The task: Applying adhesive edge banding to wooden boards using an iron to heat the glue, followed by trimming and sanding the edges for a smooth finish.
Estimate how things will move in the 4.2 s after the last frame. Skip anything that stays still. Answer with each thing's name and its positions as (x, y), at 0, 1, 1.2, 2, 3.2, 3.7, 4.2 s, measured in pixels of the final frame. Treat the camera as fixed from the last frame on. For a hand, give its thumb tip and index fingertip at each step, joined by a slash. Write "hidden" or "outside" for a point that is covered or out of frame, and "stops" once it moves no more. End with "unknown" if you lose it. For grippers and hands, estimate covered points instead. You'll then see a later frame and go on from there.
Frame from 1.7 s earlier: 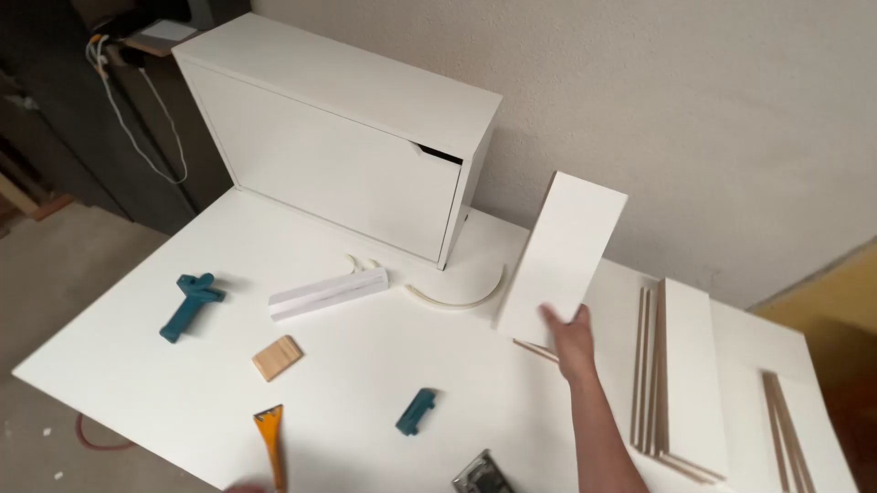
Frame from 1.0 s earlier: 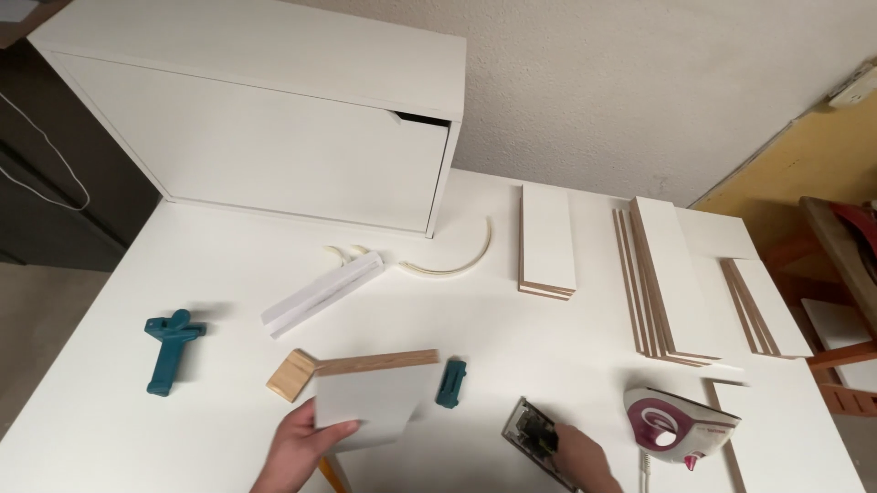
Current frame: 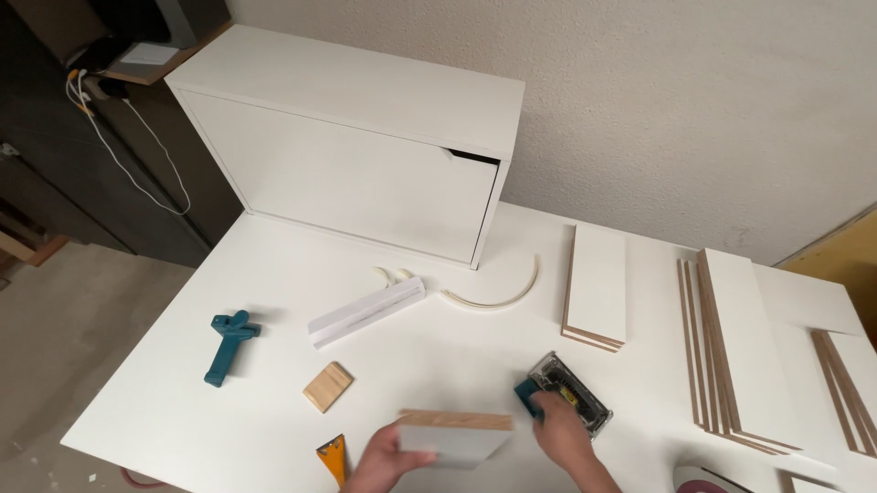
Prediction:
white laminated board: (455, 440) (509, 418) stops
white edge banding strip: hidden hidden hidden hidden hidden (365, 233) (408, 283)
left hand: (434, 456)/(433, 434) (488, 425)/(490, 402) (486, 424)/(488, 405) (486, 423)/(490, 404) (400, 286)/(398, 288) (371, 252)/(362, 244) (395, 303)/(402, 303)
right hand: (532, 429)/(529, 399) (533, 459)/(552, 430) (507, 491)/(510, 453) (576, 488)/(576, 485) unknown

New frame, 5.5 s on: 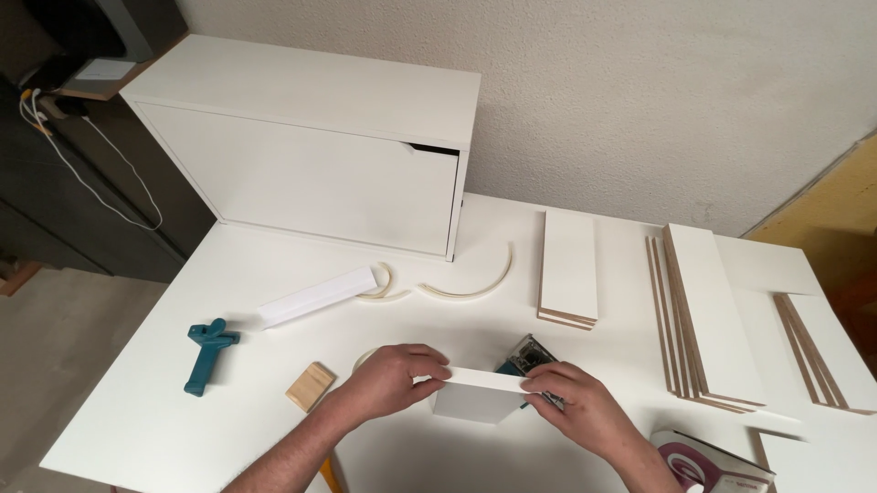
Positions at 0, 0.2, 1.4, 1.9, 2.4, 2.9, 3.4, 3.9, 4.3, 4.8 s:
folded white paper: (318, 297) (318, 297) (366, 256) (447, 363) (469, 394) (478, 384) (480, 381) (470, 376) (435, 372) (445, 379)
left hand: (440, 382)/(448, 380) (442, 384)/(449, 384) (338, 274)/(343, 275) (436, 340)/(426, 346) (463, 374)/(478, 373) (481, 383)/(491, 375) (474, 384)/(487, 383) (450, 377)/(465, 376) (452, 426)/(434, 379) (479, 391)/(472, 379)
right hand: (530, 398)/(521, 390) (531, 403)/(524, 394) (531, 395)/(521, 386) (531, 395)/(522, 385) (538, 399)/(524, 383) (535, 398)/(525, 386) (549, 393)/(548, 377) (526, 395)/(519, 389) (524, 396)/(519, 392) (536, 403)/(529, 396)

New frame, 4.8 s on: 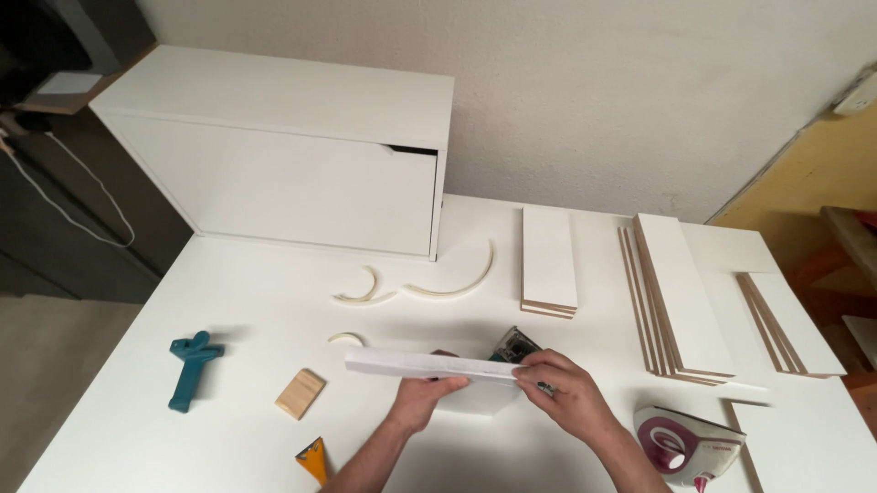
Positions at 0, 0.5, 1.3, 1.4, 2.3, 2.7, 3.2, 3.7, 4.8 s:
white laminated board: (480, 396) (499, 393) (500, 395) (497, 394) (479, 401) (477, 402) (473, 404) (478, 400) (488, 393)
white and purple iron: (684, 444) (653, 422) (594, 381) (592, 377) (521, 364) (496, 359) (485, 361) (518, 363) (559, 368)
folded white paper: (433, 364) (454, 365) (447, 364) (445, 361) (409, 363) (401, 360) (395, 361) (408, 360) (424, 362)
left hand: (466, 376)/(459, 365) (481, 377)/(474, 370) (484, 376)/(479, 369) (485, 376)/(480, 369) (483, 375)/(480, 348) (482, 375)/(477, 346) (484, 365)/(476, 328) (483, 376)/(479, 349) (481, 376)/(478, 365)

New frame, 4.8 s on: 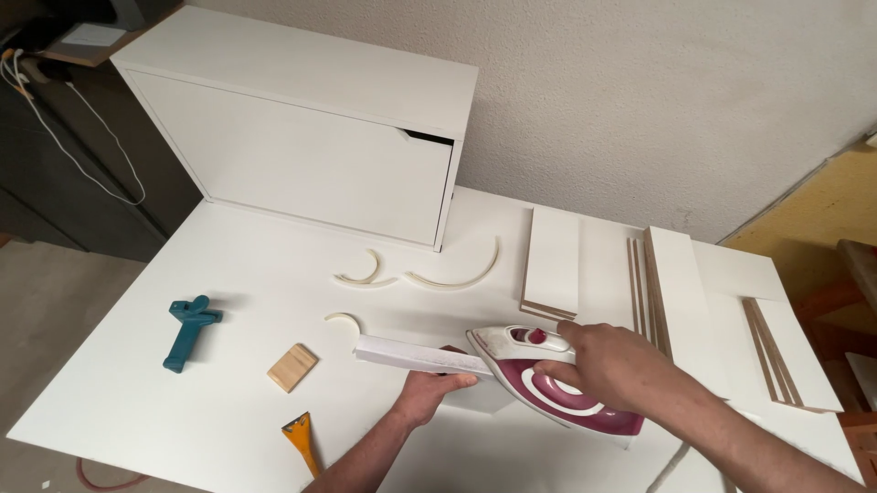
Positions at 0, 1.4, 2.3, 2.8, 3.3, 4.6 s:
white and purple iron: (555, 379) (508, 370) (652, 428) (641, 437) (627, 448) (627, 448)
folded white paper: (421, 357) (404, 353) (450, 359) (451, 360) (444, 357) (261, 299)
left hand: (476, 378)/(474, 366) (477, 377)/(475, 341) (477, 378)/(474, 370) (472, 378)/(466, 367) (473, 374)/(469, 363) (350, 317)/(369, 323)
right hand: (537, 369)/(565, 345) (486, 363)/(515, 336) (653, 452)/(679, 456) unknown

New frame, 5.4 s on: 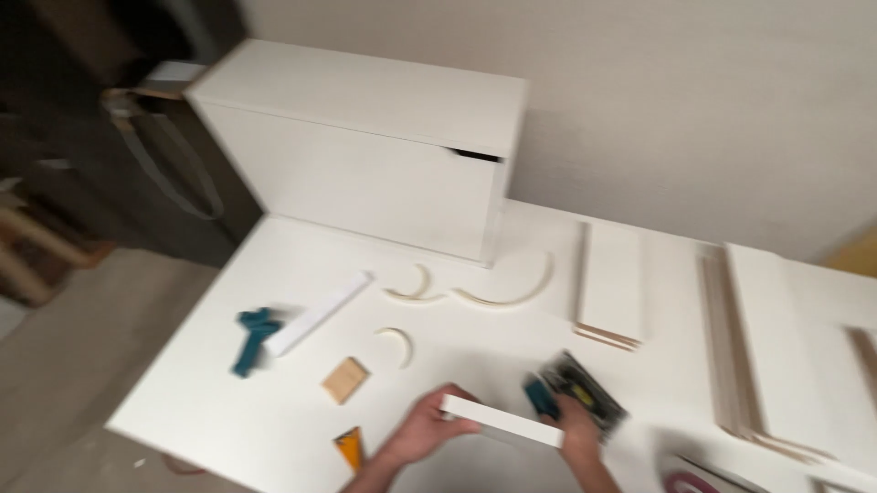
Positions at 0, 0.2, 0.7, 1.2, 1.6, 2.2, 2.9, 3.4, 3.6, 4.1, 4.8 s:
white laminated board: (502, 426) (496, 436) (323, 435) (474, 412) (512, 416) (477, 401) (513, 415) (465, 403) (485, 413) (518, 418) (514, 416)
small wooden block: (345, 379) (345, 379) (337, 384) (537, 352) (585, 417) (498, 390) (578, 415) (475, 395) (517, 409) outside (358, 389)
white edge banding strip: (502, 420) (503, 432) (341, 431) (484, 402) (516, 403) (482, 396) (517, 411) (497, 411) (489, 411) (522, 414) (519, 411)
left hand: (480, 428)/(476, 410) (473, 442)/(472, 425) (330, 444)/(336, 429) (462, 409)/(455, 399) (497, 411)/(493, 403) (503, 415)/(494, 414) (504, 423)/(498, 413) (498, 423)/(493, 415) (502, 426)/(497, 415) (506, 424)/(501, 413) (498, 419)/(498, 408)
right hand: (545, 416)/(556, 395) (513, 352)/(518, 341) (358, 391)/(333, 365) (530, 377)/(529, 337) (579, 455)/(579, 400) (499, 428)/(504, 387) (576, 459)/(578, 410) (479, 431)/(482, 385) (512, 447)/(515, 397) outside/(516, 485) (448, 472)/(457, 462)

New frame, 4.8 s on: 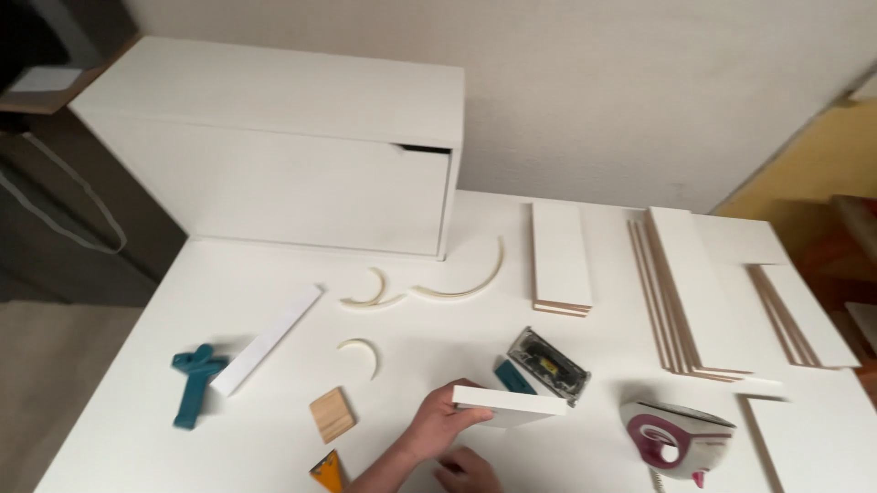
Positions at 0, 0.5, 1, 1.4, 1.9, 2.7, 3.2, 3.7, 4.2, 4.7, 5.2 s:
white laminated board: (508, 407) (504, 407) (501, 398) (497, 404) (500, 407) (512, 430) (512, 430) (499, 421) (498, 402) (513, 399) (514, 393)
teal end cutter with handle: (196, 381) (196, 381) (195, 368) (354, 292) (578, 371) (561, 394) (568, 395) (581, 388) (381, 422) (447, 432) (476, 446)
white edge banding strip: (508, 400) (509, 394) (502, 384) (498, 386) (492, 383) hidden hidden hidden (493, 379) (508, 383) (510, 377)
left hand: (490, 412)/(487, 400) (387, 378)/(378, 355) (204, 384)/(181, 401) (348, 327)/(346, 306) (548, 379)/(540, 371) (537, 403)/(520, 379) (538, 404)/(521, 382) (570, 429)/(538, 377) (423, 410)/(414, 391) (478, 422)/(479, 401) (481, 479)/(456, 374)
right hand: (439, 472)/(446, 459) (515, 416)/(514, 408) (514, 407)/(514, 406) (513, 411)/(519, 421) (514, 413)/(524, 415) (554, 414)/(599, 372) (561, 414)/(577, 402) (528, 410)/(531, 412) (523, 405)/(533, 398) (501, 460)/(512, 431) (510, 435)/(476, 454)

